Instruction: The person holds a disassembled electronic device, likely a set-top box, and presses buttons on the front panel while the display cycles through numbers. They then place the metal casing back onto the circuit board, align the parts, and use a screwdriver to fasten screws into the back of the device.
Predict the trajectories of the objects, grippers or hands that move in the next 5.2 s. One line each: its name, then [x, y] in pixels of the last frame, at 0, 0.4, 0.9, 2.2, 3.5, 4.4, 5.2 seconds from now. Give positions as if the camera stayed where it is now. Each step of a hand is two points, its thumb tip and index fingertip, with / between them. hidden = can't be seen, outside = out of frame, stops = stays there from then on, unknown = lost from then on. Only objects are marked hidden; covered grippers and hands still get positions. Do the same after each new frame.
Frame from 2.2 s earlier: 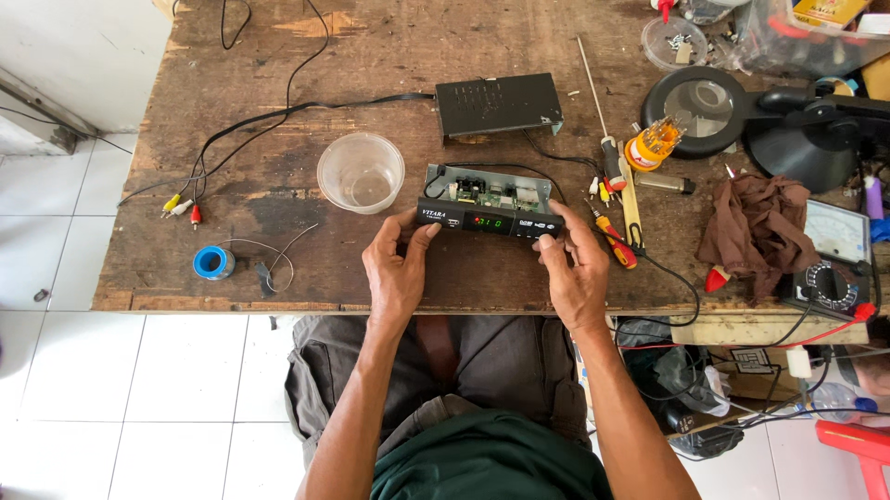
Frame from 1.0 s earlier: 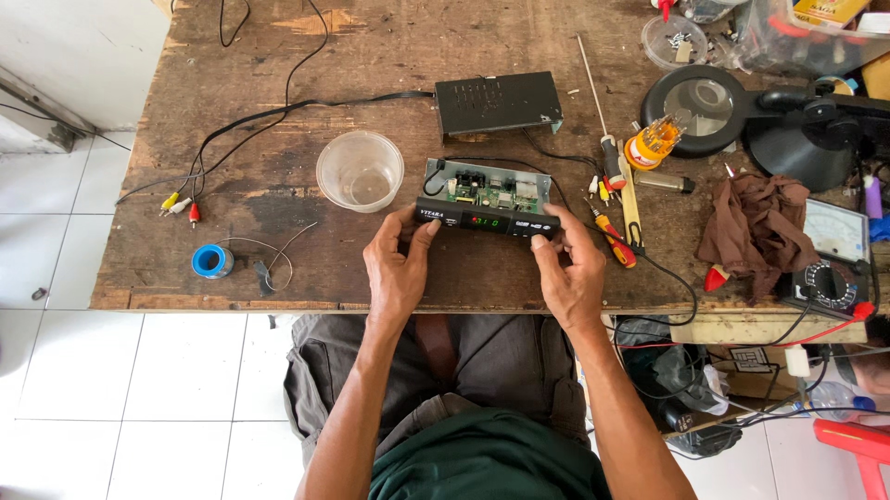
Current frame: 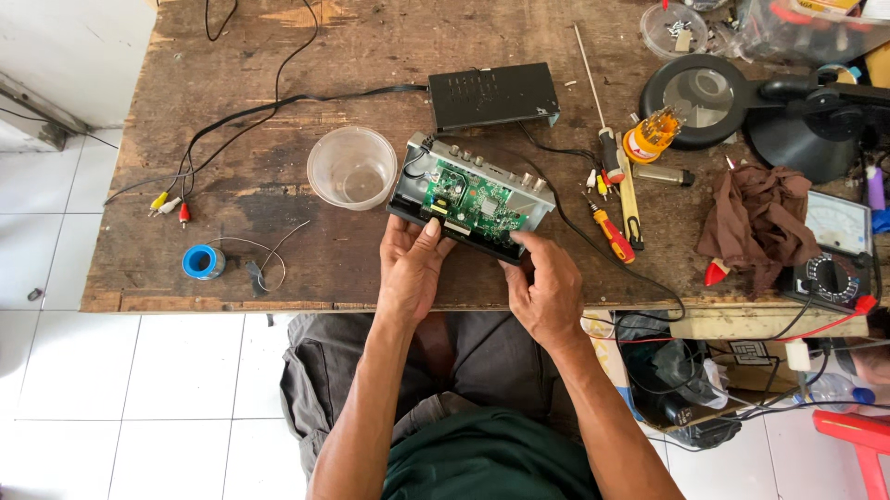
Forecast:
set-top box chassis with circuit board: [470, 200] [471, 201] [472, 200] [472, 205] [495, 187] [504, 184] [495, 187]
left hand: [440, 219]/[422, 189] [437, 222]/[420, 192] [439, 223]/[424, 195] [464, 236]/[450, 203] [426, 213]/[412, 200] [449, 224]/[442, 222] [431, 218]/[422, 214]
right hand: [501, 255]/[512, 233] [502, 254]/[507, 244] [502, 258]/[508, 249] [491, 254]/[488, 235] [555, 221]/[556, 193] [566, 208]/[580, 190] [557, 212]/[565, 190]

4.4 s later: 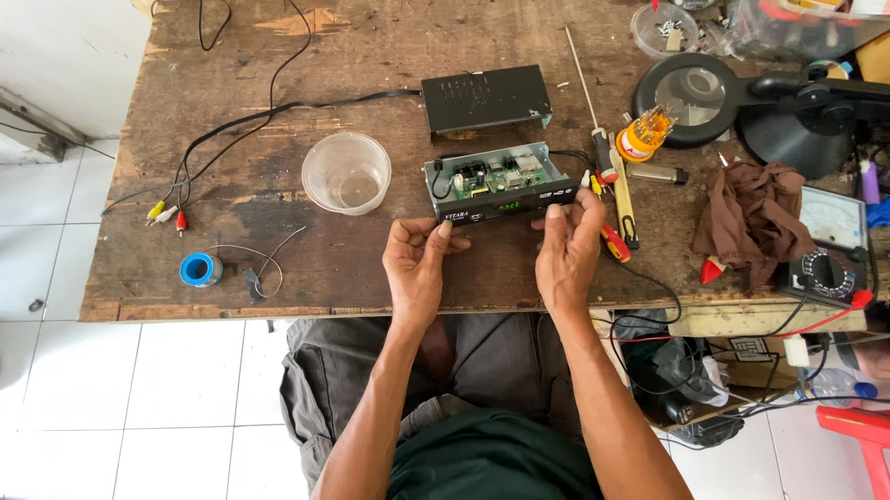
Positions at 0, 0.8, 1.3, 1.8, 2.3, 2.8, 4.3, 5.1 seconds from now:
left hand: [444, 226]/[436, 223] [426, 221]/[417, 216] [424, 220]/[419, 219] [419, 221]/[419, 218] [419, 220]/[418, 218] [419, 219]/[420, 217] [430, 214]/[420, 214] [431, 213]/[418, 211]
right hand: [560, 207]/[573, 189] [551, 211]/[559, 189] [553, 213]/[556, 201] [556, 213]/[556, 198] [556, 213]/[557, 195] [556, 212]/[557, 195] [550, 202]/[553, 189] [547, 206]/[557, 171]

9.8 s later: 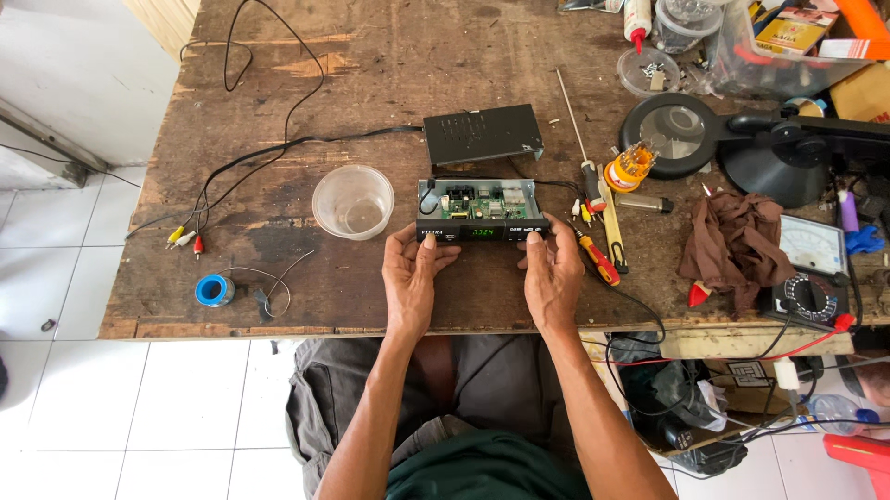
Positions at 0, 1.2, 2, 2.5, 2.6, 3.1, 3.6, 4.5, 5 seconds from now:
set-top box chassis with circuit board: [481, 211] [467, 213] [461, 219] [451, 229] [451, 230] [451, 233] [464, 235] [478, 233] [476, 234]
left hand: [427, 239]/[422, 225] [437, 245]/[393, 221] [464, 245]/[399, 221] [444, 258]/[391, 224] [444, 260]/[392, 224] [443, 254]/[388, 225] [442, 247]/[387, 219] [431, 251]/[408, 244] [424, 248]/[408, 246]
right hand: [538, 236]/[544, 216] [506, 254]/[518, 238] [486, 272]/[485, 265] [520, 253]/[514, 240] [528, 244]/[521, 233] [549, 282]/[547, 266] [702, 382]/[717, 380] [685, 408]/[677, 423] [624, 351]/[627, 336]

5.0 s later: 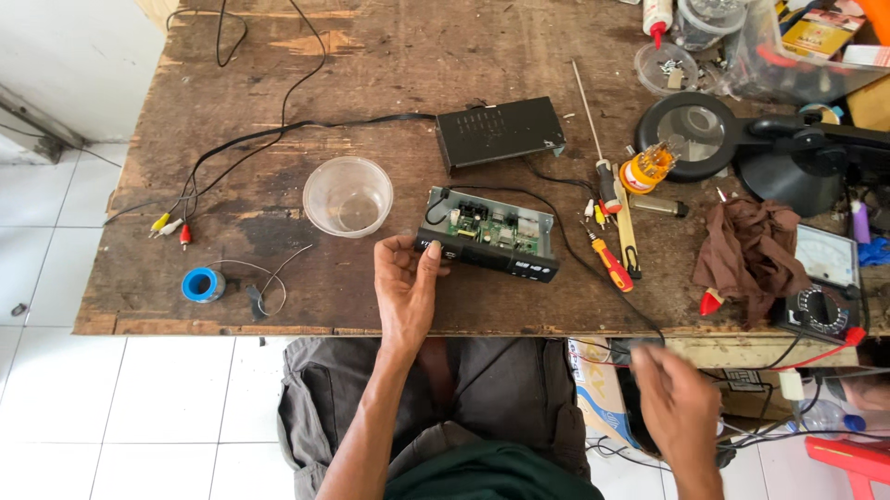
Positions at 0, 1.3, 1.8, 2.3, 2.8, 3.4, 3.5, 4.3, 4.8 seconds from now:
set-top box chassis with circuit board: [488, 235] [476, 254] [474, 261] [482, 263] [482, 269] [480, 270] [480, 270] [474, 277] [465, 276]
black vented metal cover: [499, 133] [487, 209] [480, 216] [492, 220] [496, 228] [495, 230] [496, 230] [496, 246] [484, 261]
left hand: [433, 248]/[416, 244] [434, 246]/[417, 231] [435, 248]/[417, 232] [437, 248]/[419, 225] [435, 248]/[419, 223] [435, 249]/[419, 223] [436, 248]/[419, 223] [437, 247]/[414, 220] [450, 252]/[415, 212]
right hand: [636, 360]/[638, 344] [502, 260]/[512, 171] [497, 267]/[502, 179] [526, 238]/[542, 175] [540, 260]/[557, 210] [539, 309]/[563, 217] [539, 311]/[562, 221] [526, 322]/[555, 251] [495, 342]/[519, 286]

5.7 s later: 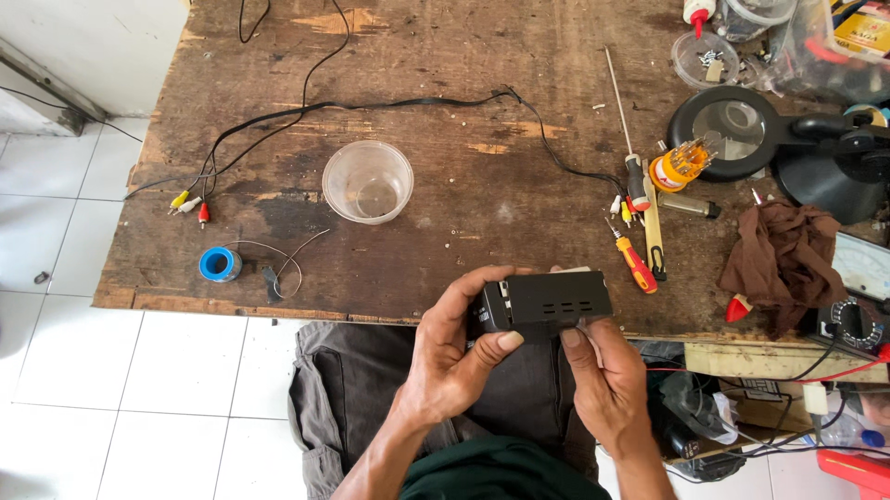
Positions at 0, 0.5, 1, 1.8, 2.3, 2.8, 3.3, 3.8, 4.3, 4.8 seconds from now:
set-top box chassis with circuit board: [528, 308] [538, 334] [553, 357] [564, 365] [542, 325] [497, 274] [492, 263] [498, 261] [517, 262] [487, 263]
black vented metal cover: [553, 301] [579, 333] [591, 356] [587, 359] [549, 315] [514, 267] [504, 257] [510, 259] [507, 239] [482, 239]
left hand: [517, 337]/[510, 272] [538, 361]/[540, 299] [543, 386]/[550, 309] [530, 391]/[552, 311] [533, 314]/[508, 244] [469, 243]/[438, 215] [464, 278]/[447, 240] [506, 334]/[491, 271] [451, 319]/[471, 259] [466, 314]/[440, 234]
right hand: [566, 336]/[556, 291] [616, 378]/[667, 313] [612, 394]/[626, 345] [619, 388]/[623, 351] [576, 328]/[605, 259] [569, 313]/[573, 269] [537, 308]/[553, 263] [559, 325]/[556, 277] [520, 350]/[526, 309] [529, 266]/[539, 209]

